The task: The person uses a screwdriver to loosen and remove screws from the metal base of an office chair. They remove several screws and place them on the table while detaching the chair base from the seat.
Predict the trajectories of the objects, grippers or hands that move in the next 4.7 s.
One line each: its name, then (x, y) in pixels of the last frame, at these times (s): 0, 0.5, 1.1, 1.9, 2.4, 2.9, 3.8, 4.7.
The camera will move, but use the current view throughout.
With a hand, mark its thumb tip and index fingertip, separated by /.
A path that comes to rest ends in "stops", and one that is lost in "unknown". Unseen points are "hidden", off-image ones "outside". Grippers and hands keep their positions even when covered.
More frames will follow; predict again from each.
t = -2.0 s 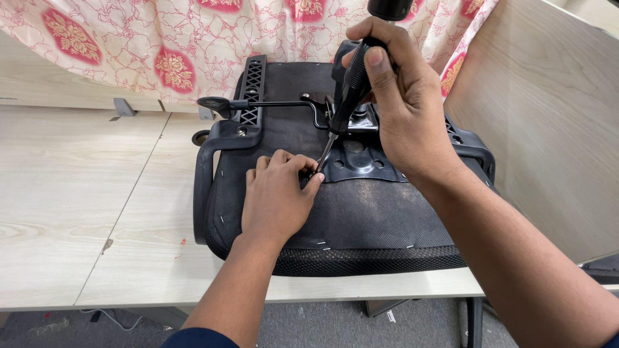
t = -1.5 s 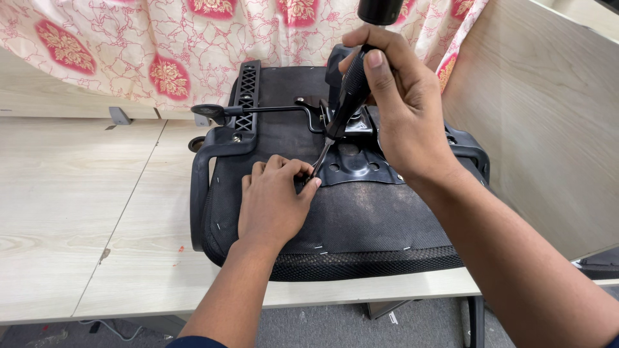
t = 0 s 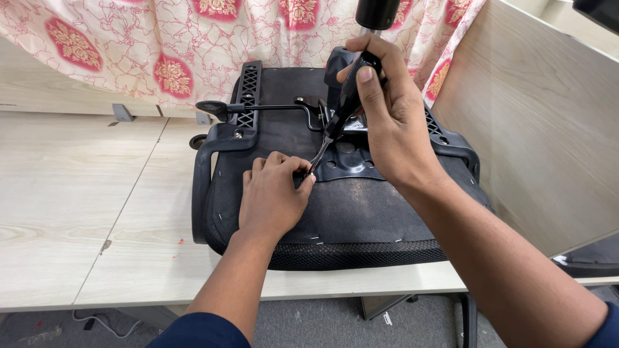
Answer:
black-handled screwdriver: (345, 107) (341, 106) (336, 106) (334, 101) (332, 101) (329, 100) (327, 99) (332, 105)
right hand: (365, 72)/(353, 49) (351, 70)/(344, 49) (351, 62)/(336, 39) (339, 60)/(330, 37) (338, 59)/(327, 34) (338, 59)/(330, 33) (332, 57)/(320, 34) (345, 62)/(332, 33)

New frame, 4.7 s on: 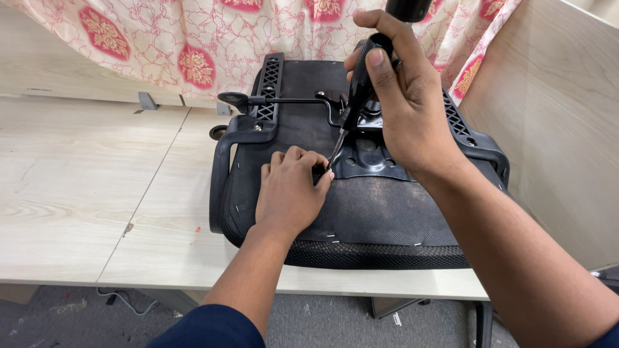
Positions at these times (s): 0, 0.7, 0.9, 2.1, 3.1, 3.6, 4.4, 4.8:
right hand: (373, 55)/(360, 23) (363, 56)/(356, 38) (367, 61)/(362, 33) (389, 48)/(368, 31) (379, 59)/(370, 36) (373, 62)/(378, 21) (399, 59)/(384, 43) (384, 52)/(371, 32)

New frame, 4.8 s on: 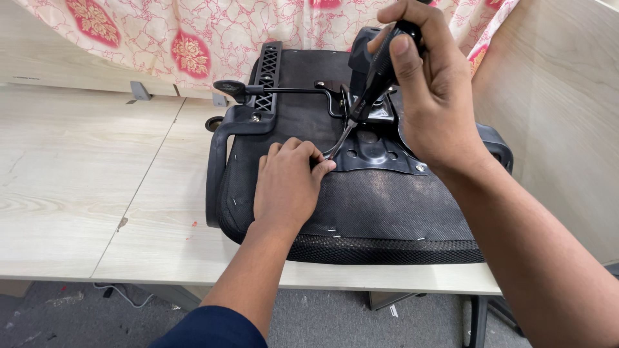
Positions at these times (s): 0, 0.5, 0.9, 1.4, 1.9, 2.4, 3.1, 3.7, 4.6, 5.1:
black-handled screwdriver: (371, 93) (368, 91) (366, 93) (367, 92) (372, 97) (389, 102) (372, 90) (373, 97) (369, 91) (373, 89)
left hand: (332, 165)/(319, 169) (331, 164)/(324, 154) (329, 164)/(325, 159) (329, 165)/(324, 162) (331, 166)/(322, 165) (335, 166)/(323, 166) (333, 166)/(324, 164) stops
right hand: (397, 37)/(383, 16) (386, 51)/outside (377, 50)/(390, 4) (368, 58)/(388, 2) (376, 66)/(406, 1) (404, 59)/(420, 26) (391, 52)/(396, 19) (402, 56)/(402, 32) (376, 47)/(378, 24) (392, 30)/(381, 17)

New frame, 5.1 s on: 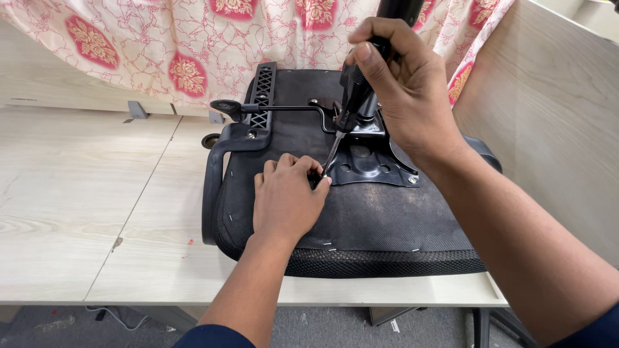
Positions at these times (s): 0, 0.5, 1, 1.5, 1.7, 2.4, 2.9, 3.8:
right hand: (363, 50)/(354, 39) (349, 40)/(356, 70) (353, 48)/(359, 48) (332, 35)/(340, 39) (335, 39)/(335, 41) (356, 46)/(367, 59) (345, 44)/(350, 44) (355, 35)/(363, 51)

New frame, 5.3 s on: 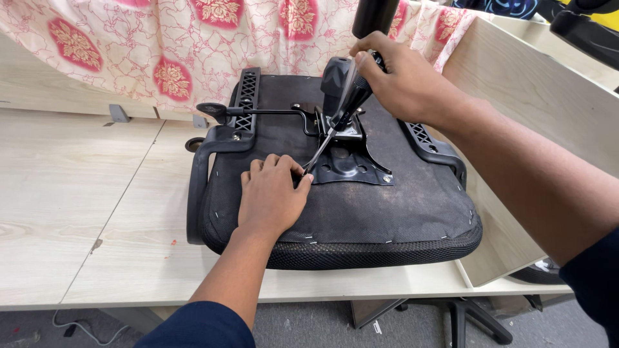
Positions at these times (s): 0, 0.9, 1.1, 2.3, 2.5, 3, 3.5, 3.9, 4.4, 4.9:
black-handled screwdriver: (346, 109) (324, 105) (324, 105) (312, 108) (316, 105) (320, 105) (327, 106) (324, 102) (324, 106) (328, 106)
right hand: (356, 53)/(356, 50) (313, 66)/(321, 34) (321, 62)/(318, 33) (304, 76)/(298, 44) (315, 72)/(306, 48) (319, 61)/(309, 42) (328, 75)/(325, 52) (324, 59)/(318, 30) (323, 69)/(324, 50) (332, 60)/(325, 42)

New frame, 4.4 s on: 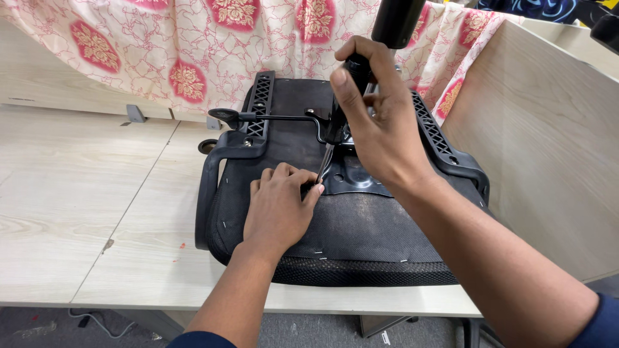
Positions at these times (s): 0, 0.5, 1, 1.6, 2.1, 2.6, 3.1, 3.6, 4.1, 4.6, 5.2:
right hand: (337, 78)/(339, 56) (347, 68)/(340, 48) (337, 67)/(330, 44) (325, 74)/(321, 52) (333, 76)/(332, 58) (343, 71)/(333, 56) (333, 85)/(321, 54) (330, 82)/(322, 52) (344, 77)/(335, 45) (352, 72)/(341, 51) (352, 71)/(349, 54)

